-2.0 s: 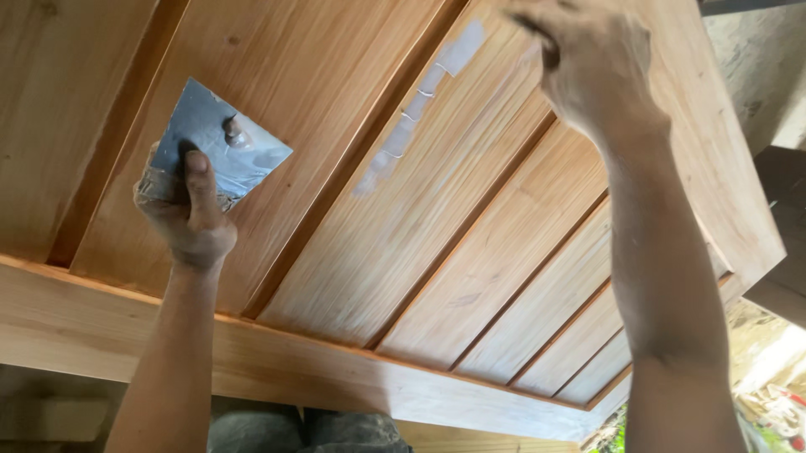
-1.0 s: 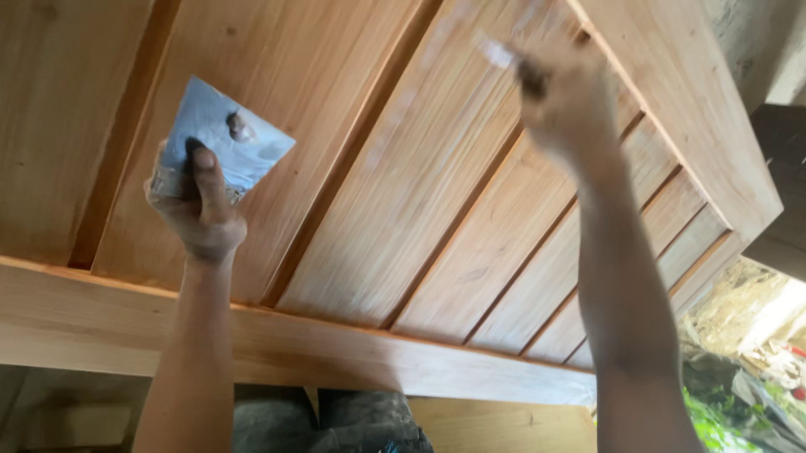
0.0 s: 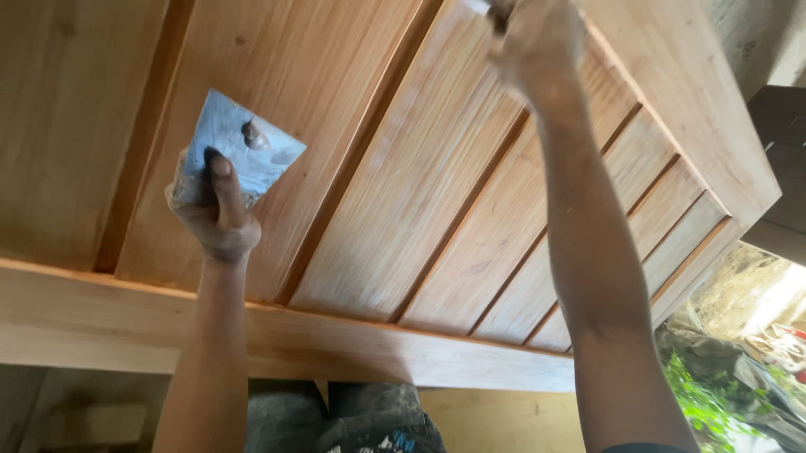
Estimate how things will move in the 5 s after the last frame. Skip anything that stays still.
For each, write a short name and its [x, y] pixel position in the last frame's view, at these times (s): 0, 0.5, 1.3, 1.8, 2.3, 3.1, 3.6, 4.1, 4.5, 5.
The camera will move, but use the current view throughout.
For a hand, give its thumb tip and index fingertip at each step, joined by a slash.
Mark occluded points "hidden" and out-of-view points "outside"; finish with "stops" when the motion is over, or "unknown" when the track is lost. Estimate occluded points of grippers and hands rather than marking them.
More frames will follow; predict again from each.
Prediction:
large metal scraper with putty blob: [237, 151] [263, 232] [378, 295] [289, 264] [292, 260] [273, 249] [181, 259] [117, 258] [115, 244] [124, 253]
small metal scraper: [496, 13] [461, 255] [447, 319] [478, 178] [473, 161] [437, 223] [370, 234] [331, 236] [314, 252] [348, 234]
left hand: [222, 168]/[231, 173] [244, 236]/[245, 209] [374, 277]/[368, 289] [274, 267]/[278, 251] [280, 264]/[282, 243] [260, 252]/[262, 238] [153, 264]/[172, 264] [93, 272]/[121, 261] [80, 250]/[119, 250] [85, 259]/[129, 276]
right hand: [498, 35]/[498, 26] [457, 257]/[450, 235] [437, 358]/[424, 337] [467, 202]/[468, 170] [481, 174]/[469, 156] [455, 231]/[433, 210] [384, 255]/[354, 234] [345, 251]/[316, 232] [324, 265]/[292, 252] [364, 231]/[338, 218]

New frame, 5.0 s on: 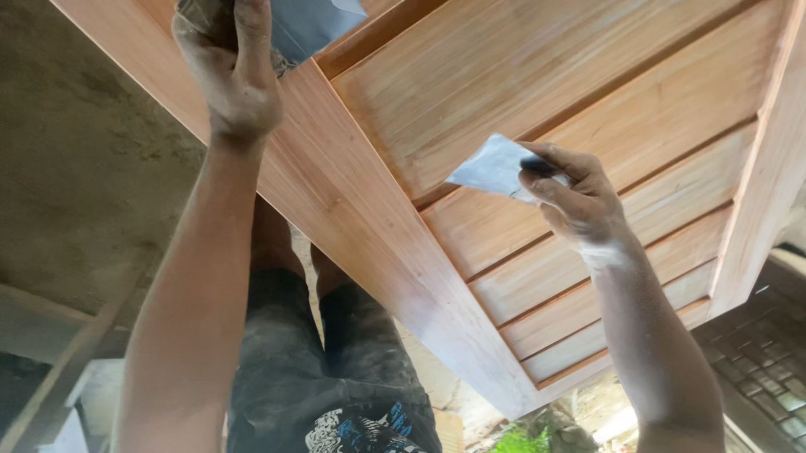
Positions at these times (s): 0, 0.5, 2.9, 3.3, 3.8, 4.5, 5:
large metal scraper with putty blob: [290, 18] [349, 36] [348, 18] [445, 288] [486, 355] [525, 370] [526, 333]
small metal scraper: [504, 170] [479, 171] [525, 219] [541, 303] [554, 379] [551, 371] [543, 423]
left hand: outside/[262, 46] [334, 16]/[351, 42] [317, 1]/outside [426, 281]/[420, 291] [498, 341]/[488, 341] [544, 369]/[518, 366] [540, 329]/[516, 333]
right hand: [526, 177]/[505, 150] [502, 205]/[459, 212] [529, 240]/[507, 223] [516, 349]/[536, 340] [564, 369]/[565, 358] [531, 394]/[552, 377] [525, 432]/[547, 425]

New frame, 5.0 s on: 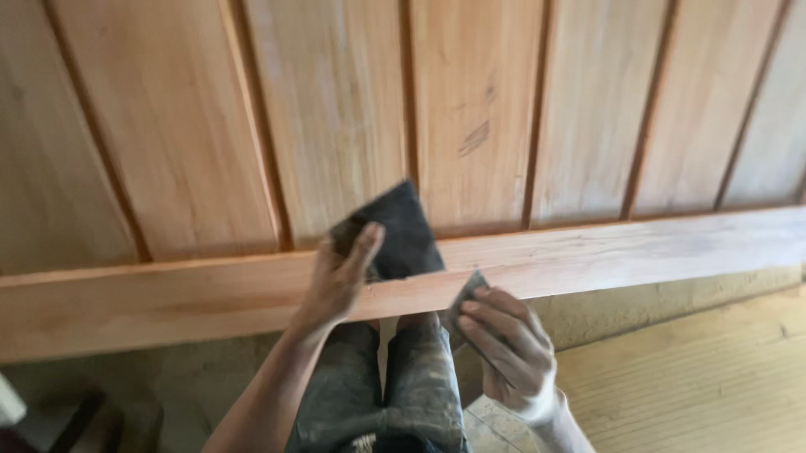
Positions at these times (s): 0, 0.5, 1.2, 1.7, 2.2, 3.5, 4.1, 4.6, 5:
large metal scraper with putty blob: [390, 235] [354, 242] [222, 165] [238, 143] [245, 143] [227, 151] [221, 156] [213, 153] [211, 159]
small metal scraper: [469, 310] [457, 266] [491, 130] [446, 188] [465, 77] [448, 46] [430, 113] [411, 32] outside
left hand: [382, 226]/[397, 239] [344, 230]/[361, 241] [196, 159]/[219, 148] [218, 151]/[234, 147] [225, 146]/[241, 142] [210, 157]/[220, 141] [205, 155]/[217, 143] [193, 168]/[208, 162] [194, 171]/[212, 163]
right hand: [456, 330]/[449, 314] [447, 302]/[434, 274] [487, 127]/[471, 114] [443, 206]/[435, 165] [479, 79]/[464, 70] [461, 62]/[441, 39] [441, 104]/[412, 94] [419, 55]/[399, 17] outside

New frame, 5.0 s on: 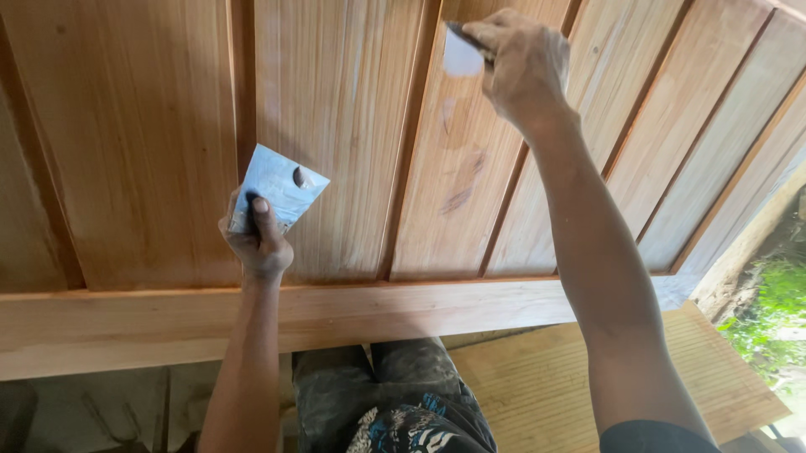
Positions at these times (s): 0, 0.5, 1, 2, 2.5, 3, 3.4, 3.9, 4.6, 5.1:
large metal scraper with putty blob: [275, 190] [288, 184] [298, 171] [294, 160] [304, 174] [296, 178] [296, 176] [304, 172] [310, 174] [308, 158]
small metal scraper: [471, 40] [481, 69] outside outside [428, 66] outside outside outside [448, 71] [430, 29]
left hand: [262, 201]/[270, 193] [274, 191]/[277, 175] [287, 176]/[285, 160] [284, 173]/[287, 159] [293, 184]/[301, 174] [281, 185]/[289, 171] [285, 183]/[292, 168] [294, 178]/[299, 163] [298, 177]/[304, 164] [294, 170]/[303, 157]
right hand: [483, 49]/[471, 35] [493, 66]/[465, 52] [477, 10]/outside outside [443, 83]/[426, 59] outside outside outside [460, 96]/[429, 58] [446, 41]/[431, 29]

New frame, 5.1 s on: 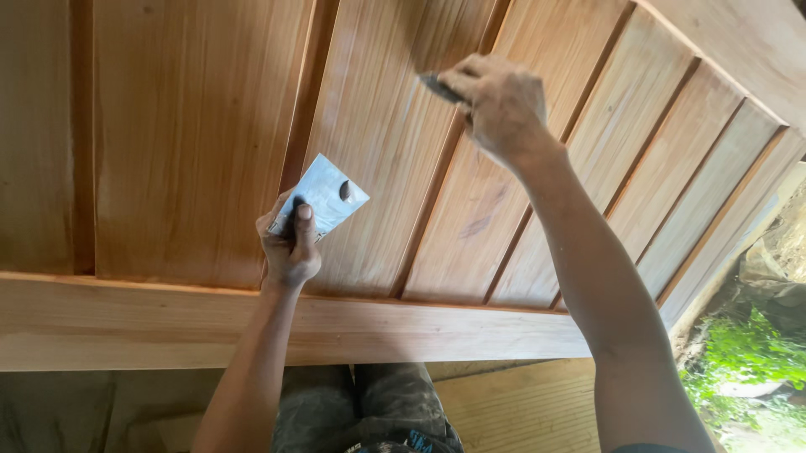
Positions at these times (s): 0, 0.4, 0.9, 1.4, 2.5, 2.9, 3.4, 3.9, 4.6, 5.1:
large metal scraper with putty blob: [319, 199] [293, 231] [371, 281] [365, 248] [283, 265] [273, 251] [327, 203] [352, 219] [380, 283] [373, 255]
small metal scraper: [445, 88] [420, 159] [447, 281] [468, 255] [394, 119] [377, 172] [444, 227] [429, 240] [490, 4] [529, 23]
left hand: [305, 211]/[313, 197] [272, 231]/[279, 207] [359, 284]/[375, 265] [356, 230]/[362, 246] [257, 262]/[275, 244] [251, 262]/[261, 233] [300, 208]/[315, 208] [333, 194]/[345, 200] [374, 284]/[389, 271] [365, 258]/[374, 240]
right hand: [458, 101]/[445, 89] [432, 159]/[418, 150] [442, 300]/[437, 290] [465, 280]/[442, 276] [404, 129]/[385, 111] [376, 195]/[367, 170] [428, 258]/[418, 237] [428, 271]/[405, 264] [497, 33]/outside [534, 39]/[518, 24]

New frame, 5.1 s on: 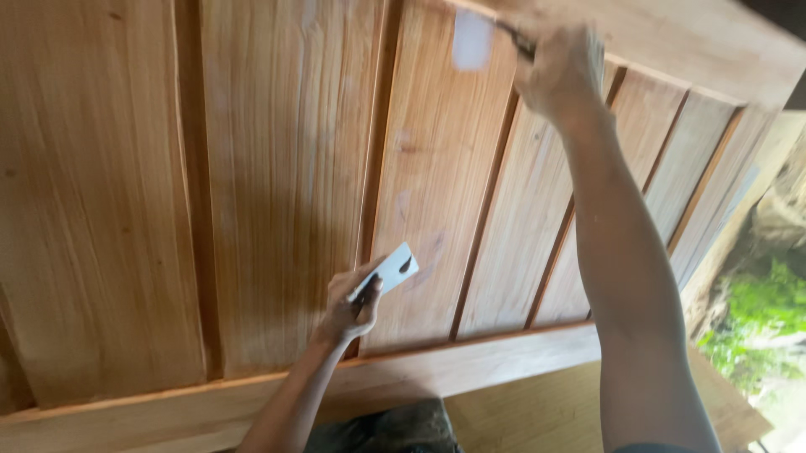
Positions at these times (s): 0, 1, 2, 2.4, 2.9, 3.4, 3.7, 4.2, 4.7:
large metal scraper with putty blob: [387, 273] [369, 266] [480, 352] [447, 303] [299, 291] [197, 270] [193, 251] [203, 239] [199, 246]
small metal scraper: [516, 38] [466, 193] [538, 309] [535, 297] [502, 217] [490, 149] [484, 114] [495, 47] [459, 115]
left hand: [379, 277]/[386, 259] [352, 261]/[365, 250] [472, 337]/[480, 343] [436, 288]/[421, 314] [284, 290]/[293, 275] [172, 282]/[180, 269] [171, 260]/[176, 245] [186, 257]/[198, 244] [176, 246]/[192, 239]
right hand: [522, 52]/[505, 39] [472, 194]/[461, 173] [528, 314]/[534, 282] [532, 310]/[524, 305] [488, 212]/[472, 213] unknown

